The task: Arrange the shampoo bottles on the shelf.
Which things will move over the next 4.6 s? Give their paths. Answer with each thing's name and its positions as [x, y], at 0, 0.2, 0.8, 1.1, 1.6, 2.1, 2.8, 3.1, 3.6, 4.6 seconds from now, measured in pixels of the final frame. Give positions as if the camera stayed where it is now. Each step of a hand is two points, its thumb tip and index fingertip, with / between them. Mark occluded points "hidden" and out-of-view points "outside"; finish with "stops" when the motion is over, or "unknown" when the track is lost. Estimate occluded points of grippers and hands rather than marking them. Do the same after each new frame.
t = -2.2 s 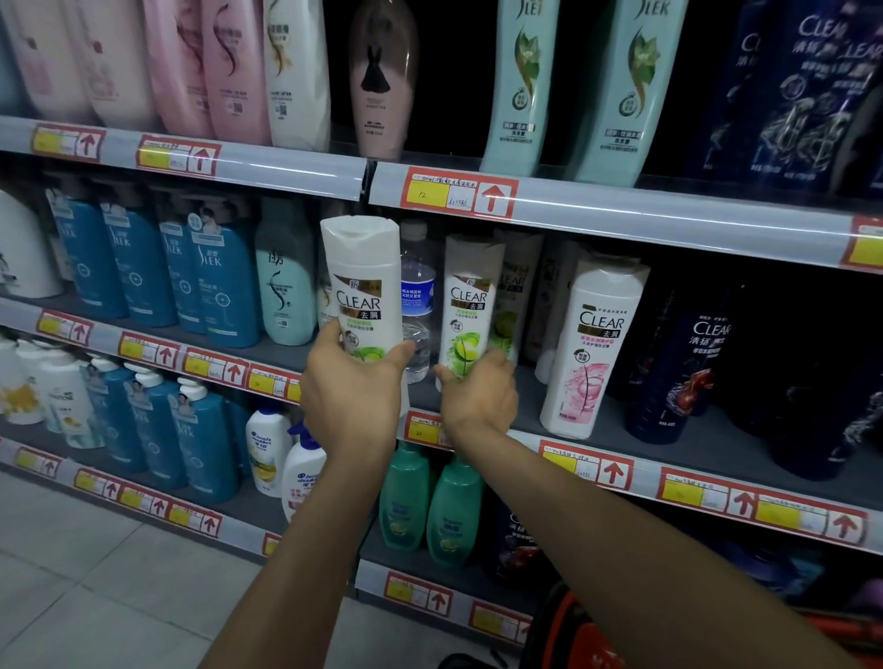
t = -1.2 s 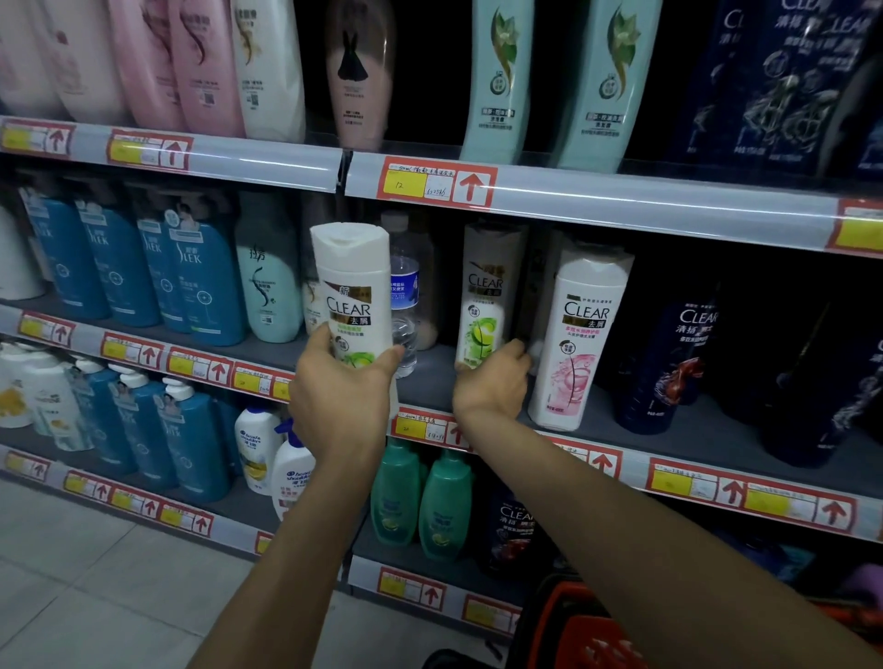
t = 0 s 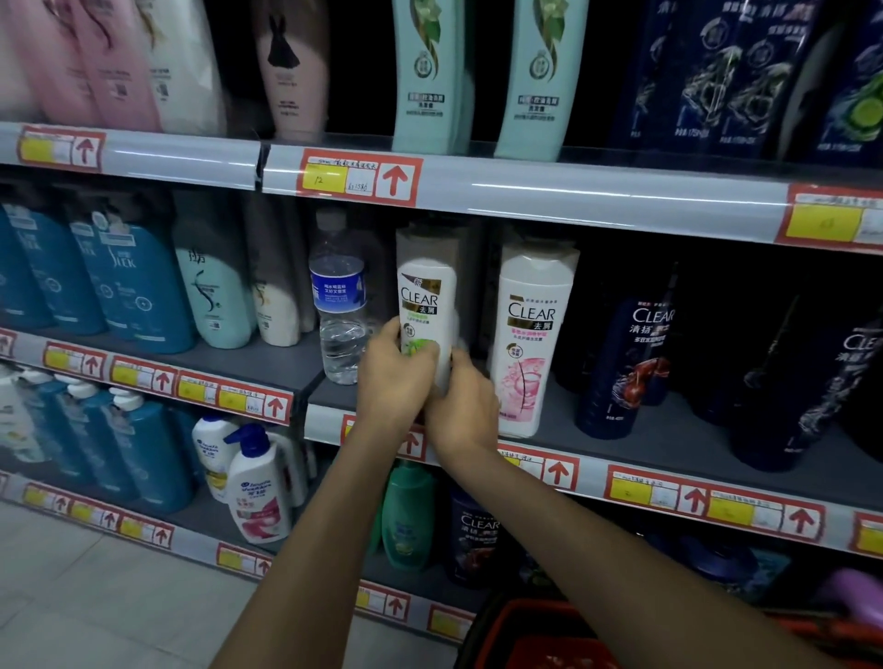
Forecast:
white CLEAR bottle with pink label: [528, 339] [528, 339] [528, 339] [528, 339] [528, 339] [523, 338] [419, 422] [395, 430] [368, 429] [384, 426]
white CLEAR bottle with pink label: hidden hidden hidden hidden hidden hidden [545, 321] [532, 319] [526, 321] [468, 335]
left hand: [434, 348]/[434, 328] [424, 348]/[422, 353] [424, 367]/[421, 351] [419, 412]/[399, 362] [532, 421]/[468, 366] [574, 367]/[513, 346] [509, 476]/[426, 419] [482, 505]/[393, 428] [450, 499]/[368, 425] [470, 500]/[401, 430]
right hand: [427, 377]/[439, 356] [426, 379]/[444, 362] [427, 385]/[444, 375] [423, 409]/[455, 373] [530, 421]/[554, 371] [605, 481]/[601, 419] [549, 443]/[556, 397] [502, 407]/[542, 380] [500, 394]/[537, 378] [514, 372]/[535, 368]

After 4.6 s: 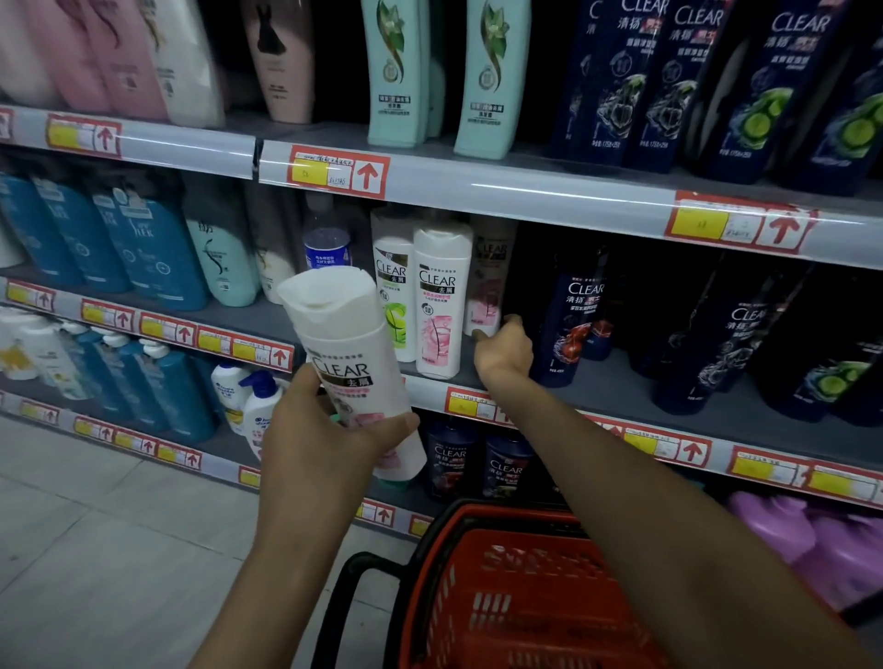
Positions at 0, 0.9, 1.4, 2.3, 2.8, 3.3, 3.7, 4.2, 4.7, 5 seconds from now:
white CLEAR bottle with pink label: [356, 375] [348, 371] [333, 376] [345, 366] [352, 358] [392, 349] [456, 328] [470, 295] stops
white CLEAR bottle with pink label: [441, 299] [441, 299] [441, 299] [479, 287] [478, 283] [493, 279] stops
left hand: [415, 426]/[367, 378] [413, 418]/[365, 371] [399, 422]/[348, 375] [409, 415]/[357, 367] [419, 407]/[366, 363] [443, 398]/[398, 358] [498, 376]/[451, 340] [466, 346]/[462, 306] [463, 365]/[465, 326] [455, 372]/[454, 334]
right hand: [480, 332]/[500, 327] [476, 322]/[497, 325] [433, 372]/[450, 349] [467, 338]/[491, 334] [463, 333]/[487, 335] [483, 376]/[468, 350] [454, 381]/[457, 358] [459, 341]/[468, 319] [454, 348]/[484, 334] [459, 360]/[481, 352]

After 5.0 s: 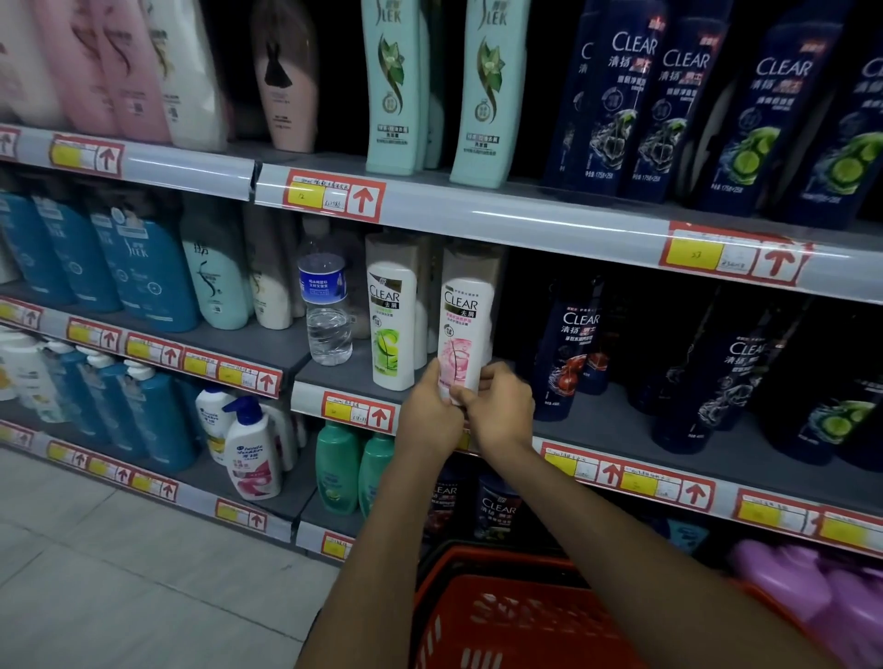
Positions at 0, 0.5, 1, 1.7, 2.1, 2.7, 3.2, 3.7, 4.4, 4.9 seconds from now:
white CLEAR bottle with pink label: [465, 324] [478, 312] stops
navy CLEAR bottle with red graphic: [568, 346] [568, 346] [568, 346] [570, 344] [564, 355] [523, 450] [507, 401] [461, 372] [474, 356] [464, 351]
left hand: [446, 401]/[446, 362] [464, 438]/[442, 374] [560, 484]/[518, 414] [612, 373]/[556, 348] [605, 395]/[560, 357] [594, 486]/[532, 449] [568, 441]/[515, 409] [514, 412]/[472, 378] [540, 396]/[490, 360] [532, 389]/[480, 356]
right hand: [451, 390]/[474, 382] [467, 406]/[486, 376] [638, 549]/[661, 443] [718, 563]/[726, 482] [726, 547]/[726, 480] [710, 600]/[705, 529] [567, 398]/[567, 394] [540, 372]/[558, 375] [534, 361]/[552, 373] [555, 385]/[556, 390]

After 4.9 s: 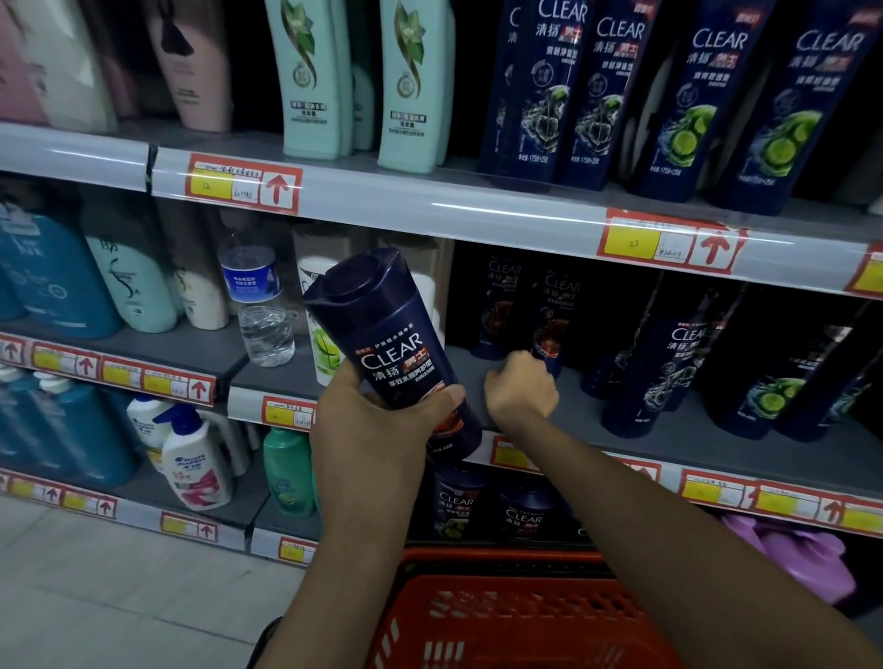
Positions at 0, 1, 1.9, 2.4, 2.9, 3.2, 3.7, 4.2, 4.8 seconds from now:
navy CLEAR bottle with red graphic: [396, 356] [410, 356] [492, 374] [512, 361] [509, 340] [500, 332] [496, 319] [500, 314] [497, 310]
left hand: [468, 393]/[415, 358] [475, 391]/[423, 355] [516, 421]/[494, 377] [537, 404]/[514, 360] [491, 405]/[502, 373] [482, 405]/[478, 378] [477, 410]/[474, 372] [502, 413]/[510, 376] [494, 394]/[488, 353]
right hand: [507, 374]/[510, 379] [532, 359]/[555, 366] [515, 455]/[525, 387] [523, 405]/[519, 366] [503, 383]/[515, 365] [506, 389]/[518, 369] [508, 400]/[507, 371] [508, 400]/[508, 364] [502, 385]/[505, 358]

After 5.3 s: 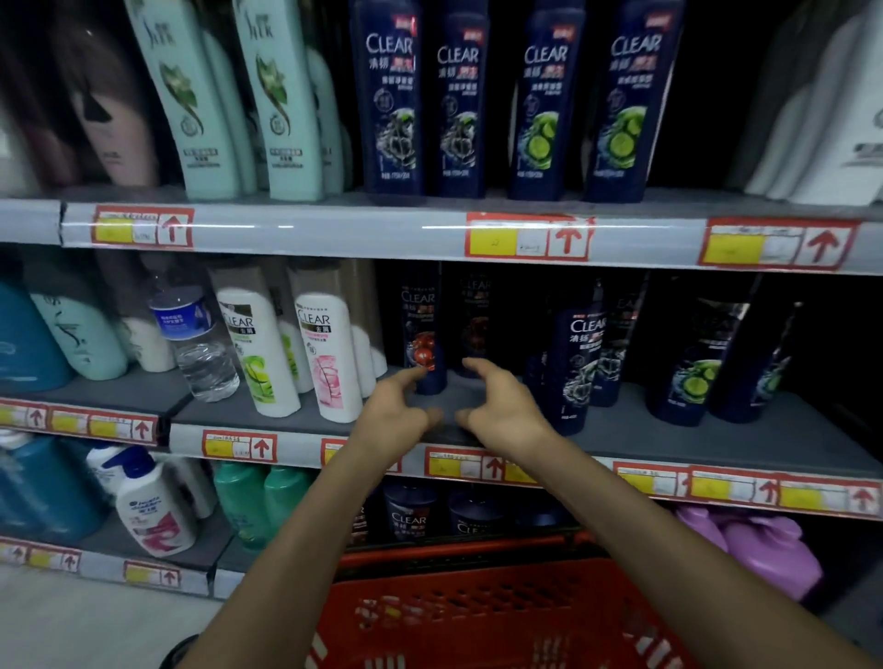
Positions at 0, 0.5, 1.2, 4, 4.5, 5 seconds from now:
navy CLEAR bottle with silver graphic: [577, 352] [577, 352] [579, 353] hidden [434, 458] [453, 461]
left hand: [436, 414]/[424, 367] [547, 458]/[479, 393] [612, 351]/[570, 344] unknown
right hand: [463, 414]/[465, 356] [611, 471]/[622, 388] [694, 501]/[693, 439] [526, 374]/[554, 378] [590, 401]/[626, 400] [590, 381]/[613, 383]

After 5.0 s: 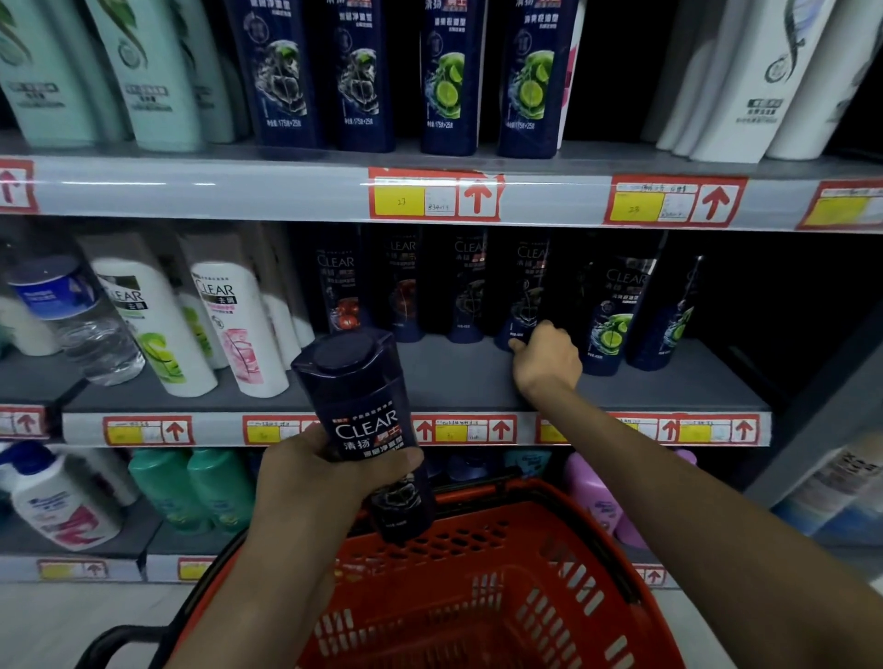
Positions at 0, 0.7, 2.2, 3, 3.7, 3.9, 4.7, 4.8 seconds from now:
navy CLEAR bottle with silver graphic: [367, 435] [374, 422] [483, 323] [483, 313] [483, 291] stops
left hand: [421, 461]/[394, 424] [423, 457]/[394, 419] [514, 350]/[483, 318] [467, 394]/[459, 368] [477, 384]/[476, 341] [477, 383]/[477, 344] [476, 394]/[463, 357] [483, 391]/[466, 356]
right hand: [516, 340]/[538, 341] [517, 344]/[533, 342] [483, 387]/[494, 354] [492, 389]/[488, 365] [484, 369]/[490, 355] [484, 365]/[489, 352] [497, 378]/[510, 351] [515, 386]/[526, 347]

